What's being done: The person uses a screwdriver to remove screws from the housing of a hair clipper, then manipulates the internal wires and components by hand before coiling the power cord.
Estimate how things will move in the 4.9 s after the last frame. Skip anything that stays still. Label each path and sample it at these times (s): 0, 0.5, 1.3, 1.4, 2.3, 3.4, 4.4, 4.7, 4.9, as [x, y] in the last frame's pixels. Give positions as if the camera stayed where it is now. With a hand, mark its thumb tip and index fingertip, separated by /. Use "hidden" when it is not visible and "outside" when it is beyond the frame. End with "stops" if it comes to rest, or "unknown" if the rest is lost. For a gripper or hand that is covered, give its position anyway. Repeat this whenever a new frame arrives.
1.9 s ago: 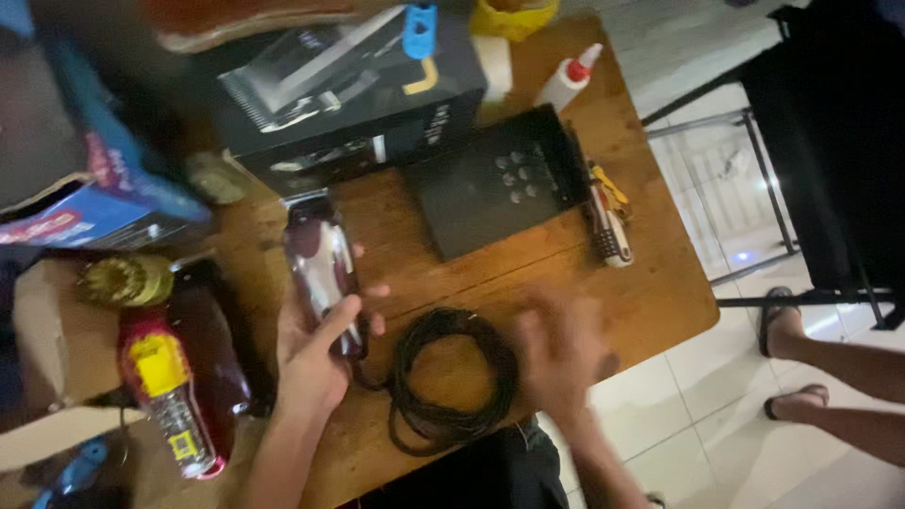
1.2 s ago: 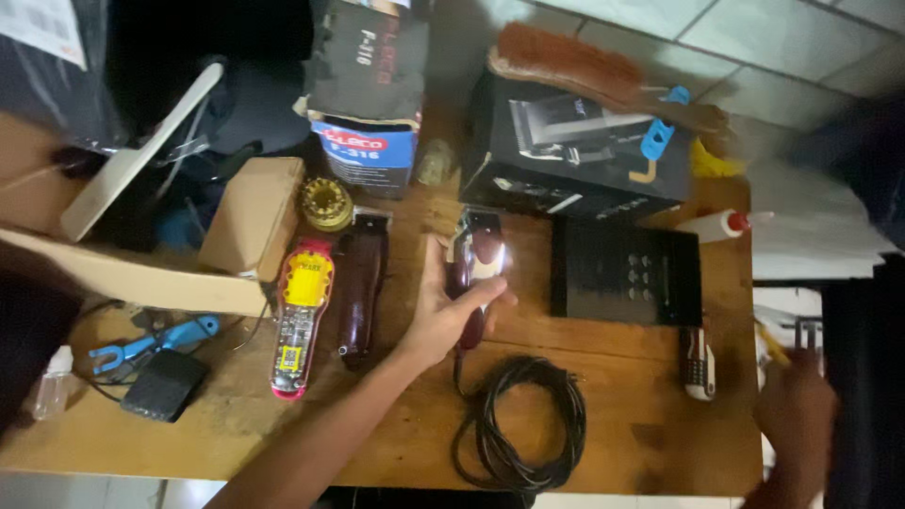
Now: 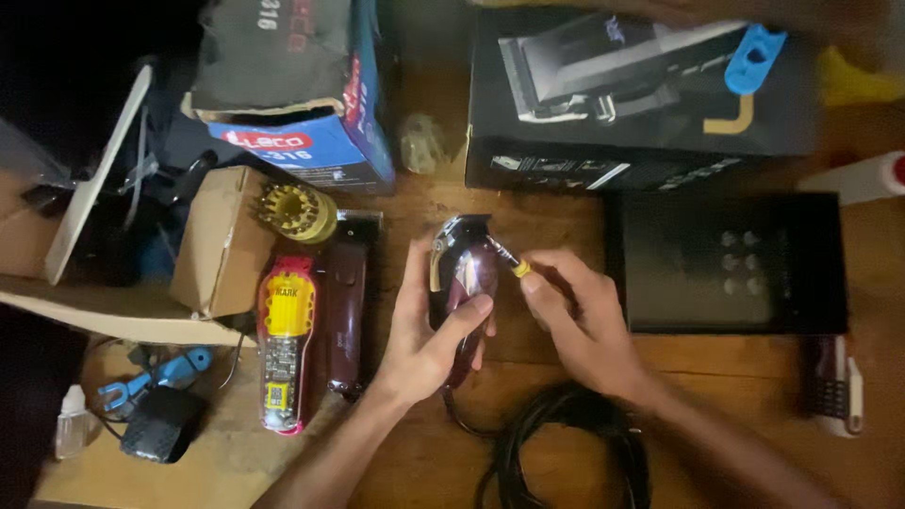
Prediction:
maroon corded hair clipper: [462, 293] [462, 291] [475, 271] [490, 280] hidden hidden [526, 272] stops
small yellow screwdriver: [526, 271] [553, 280] outside outside [792, 461] hidden outside [838, 300] [807, 291]
large red and white screwdriver: [834, 375] [834, 375] [834, 375] [834, 375] [834, 375] [746, 289] outside [893, 279] [829, 262]
left hand: [485, 300]/[461, 237] [486, 302]/[461, 228] [492, 289]/[469, 217] [526, 290]/[507, 218] [724, 348]/[712, 307] [602, 266]/[579, 246] [540, 268]/[530, 246] [543, 268]/[523, 251] [545, 273]/[523, 254]
right hand: [533, 277]/[526, 274] [543, 278]/[538, 262] outside outside [773, 448]/[756, 443] [674, 313]/[687, 299] outside [823, 306]/[818, 282] [786, 284]/[791, 269]

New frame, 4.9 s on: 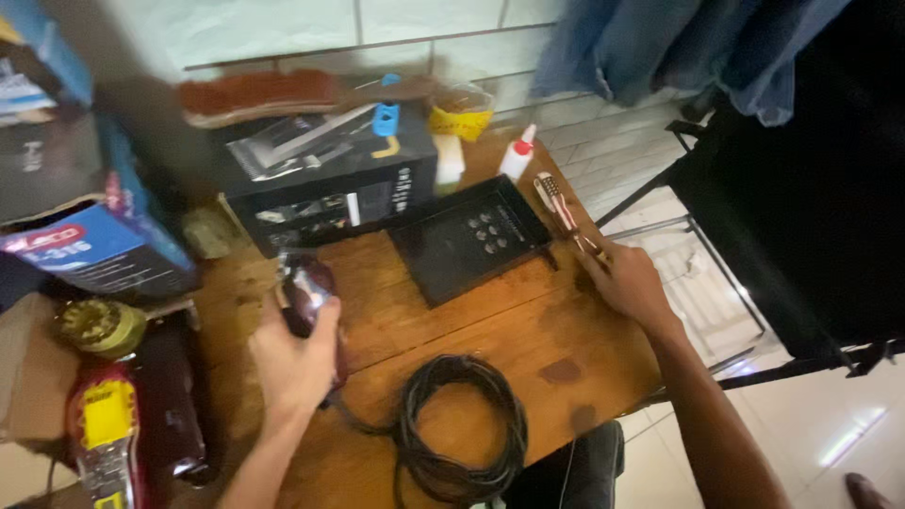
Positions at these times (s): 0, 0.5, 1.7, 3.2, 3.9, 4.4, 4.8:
maroon corded hair clipper: [311, 314] [298, 296] [289, 319] [310, 322] stops
small yellow screwdriver: [597, 254] [563, 242] [363, 290] [377, 291] [374, 296] stops
large red and white screwdriver: [567, 219] [533, 197] [532, 236] stops
left hand: [329, 305]/[309, 294] [326, 294]/[315, 290] [298, 319]/[301, 262] [325, 327]/[317, 266] stops
right hand: [581, 254]/[585, 242] [547, 248]/[558, 230] [355, 287]/[342, 267] [366, 304]/[395, 299] [372, 300]/[380, 300] [372, 299]/[370, 294] [366, 295]/[365, 284]

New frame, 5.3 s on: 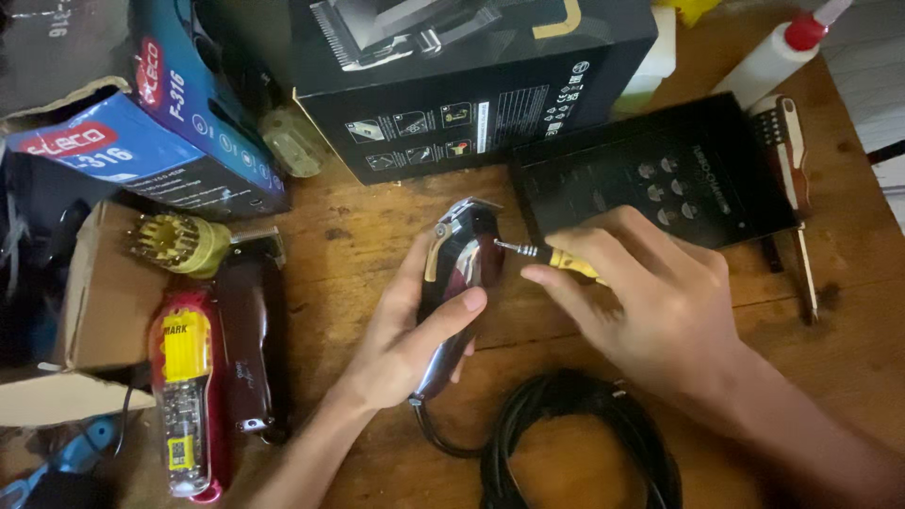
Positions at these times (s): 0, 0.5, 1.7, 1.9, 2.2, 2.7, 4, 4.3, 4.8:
maroon corded hair clipper: [455, 290] [457, 288] [455, 283] [455, 283] [454, 285] [458, 287] [482, 286] [479, 278] [471, 275]
small yellow screwdriver: [563, 260] [565, 262] [558, 260] [561, 254] [559, 263] [560, 267] [579, 241] [567, 247] [590, 232]
left hand: [479, 298]/[462, 221] [481, 298]/[465, 226] [477, 294]/[460, 217] [477, 293]/[461, 218] [478, 295]/[464, 219] [482, 297]/[464, 219] [510, 289]/[502, 217] [507, 291]/[498, 225] [485, 254]/[488, 203]
right hand: [534, 270]/[561, 245] [541, 280]/[565, 228] [541, 267]/[552, 252] [542, 259]/[556, 234] [534, 272]/[548, 237] [532, 275]/[557, 252] [542, 241]/[557, 228] [545, 237]/[550, 214] [564, 236]/[567, 213]

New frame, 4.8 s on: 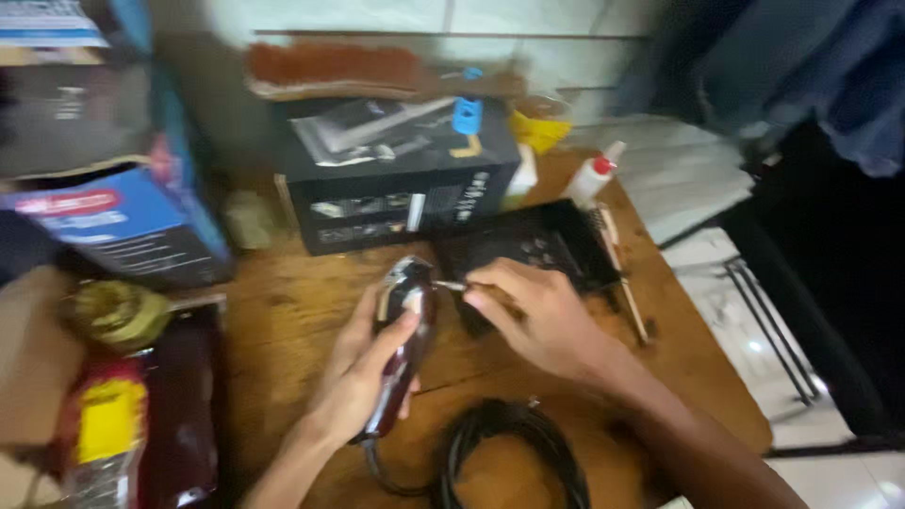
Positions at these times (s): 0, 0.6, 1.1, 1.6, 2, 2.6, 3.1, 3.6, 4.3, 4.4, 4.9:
maroon corded hair clipper: [400, 339] [395, 336] [399, 336] [401, 336] [397, 337] [393, 329] [394, 326] [394, 328] [388, 326] [386, 324] [393, 338]
left hand: [413, 318]/[409, 281] [408, 317]/[403, 277] [412, 316]/[404, 278] [413, 318]/[404, 280] [412, 320]/[405, 282] [408, 303]/[394, 264] [407, 302]/[392, 265] [410, 303]/[386, 266] [410, 294]/[382, 270] [409, 293]/[380, 267] [412, 311]/[401, 283]
right hand: [470, 300]/[470, 283] [469, 310]/[454, 282] [469, 315]/[452, 284] [465, 314]/[482, 301] [465, 303]/[472, 286] [460, 303]/[478, 290] [458, 300]/[477, 289] [465, 297]/[471, 286] [463, 306]/[473, 290] [462, 305]/[472, 294] [465, 299]/[484, 293]

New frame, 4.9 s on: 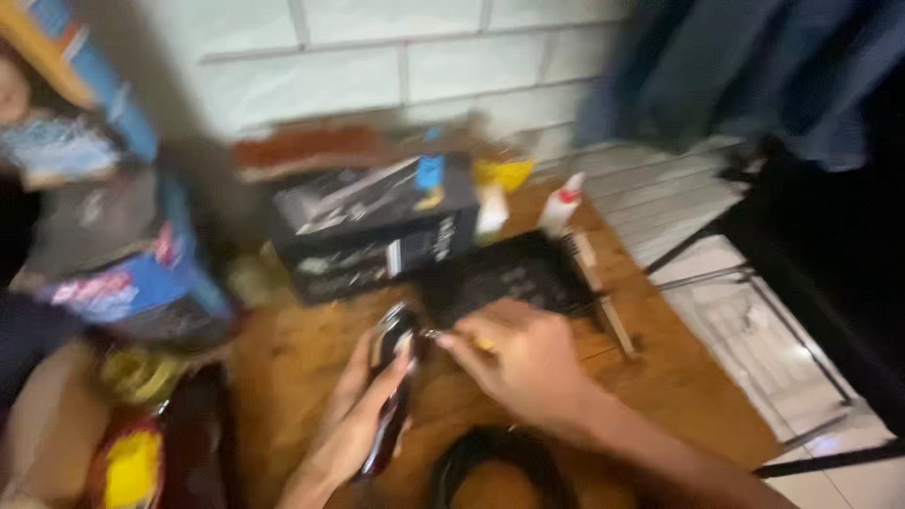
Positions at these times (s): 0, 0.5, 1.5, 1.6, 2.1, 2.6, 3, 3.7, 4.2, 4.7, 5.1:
small yellow screwdriver: [474, 341] [461, 341] [464, 336] [465, 336] [465, 336] [466, 335] [465, 329] [463, 326] [456, 326] [436, 321] [446, 332]
left hand: [402, 356]/[396, 330] [389, 356]/[391, 324] [387, 353]/[398, 330] [388, 352]/[381, 325] [385, 353]/[378, 326] [401, 354]/[405, 327] [400, 350]/[402, 318] [398, 358]/[401, 322] [399, 355]/[407, 326] [377, 347]/[399, 323] [367, 343]/[394, 315]
right hand: [443, 340]/[461, 332] [449, 347]/[448, 332] [446, 346]/[447, 323] [448, 339]/[450, 324] [448, 340]/[448, 326] [435, 339]/[441, 329] [440, 335]/[444, 323] [437, 333]/[443, 323] [433, 331]/[441, 318] [426, 328]/[425, 309] [428, 330]/[414, 310]

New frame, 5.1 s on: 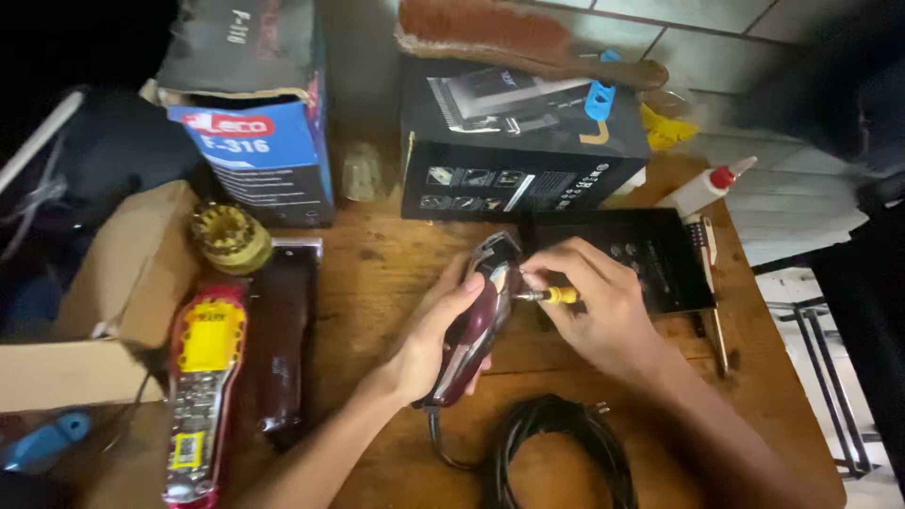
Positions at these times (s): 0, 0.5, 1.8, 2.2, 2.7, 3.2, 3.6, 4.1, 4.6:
maroon corded hair clipper: [475, 318] [485, 322] [447, 302] [450, 292] [447, 284] stops
small yellow screwdriver: [557, 296] [575, 288] [547, 323] [557, 317] [530, 367] [505, 377] [514, 376] [513, 378] [501, 372]
tiny metal screw: hidden [527, 276] hidden hidden [508, 318] stops
left hand: [474, 279]/[493, 257] [498, 303]/[502, 269] [436, 263]/[466, 299] [440, 263]/[465, 289] [451, 260]/[450, 241] [461, 259]/[437, 215] [462, 260]/[438, 215] [462, 262]/[440, 224] [462, 264]/[435, 216]
right hand: [532, 286]/[532, 260] [534, 286]/[536, 273] [539, 333]/[531, 314] [526, 328]/[529, 309] [514, 388]/[514, 361] [495, 387]/[482, 360] [501, 390]/[484, 359] [506, 391]/[491, 373] [505, 393]/[515, 371]

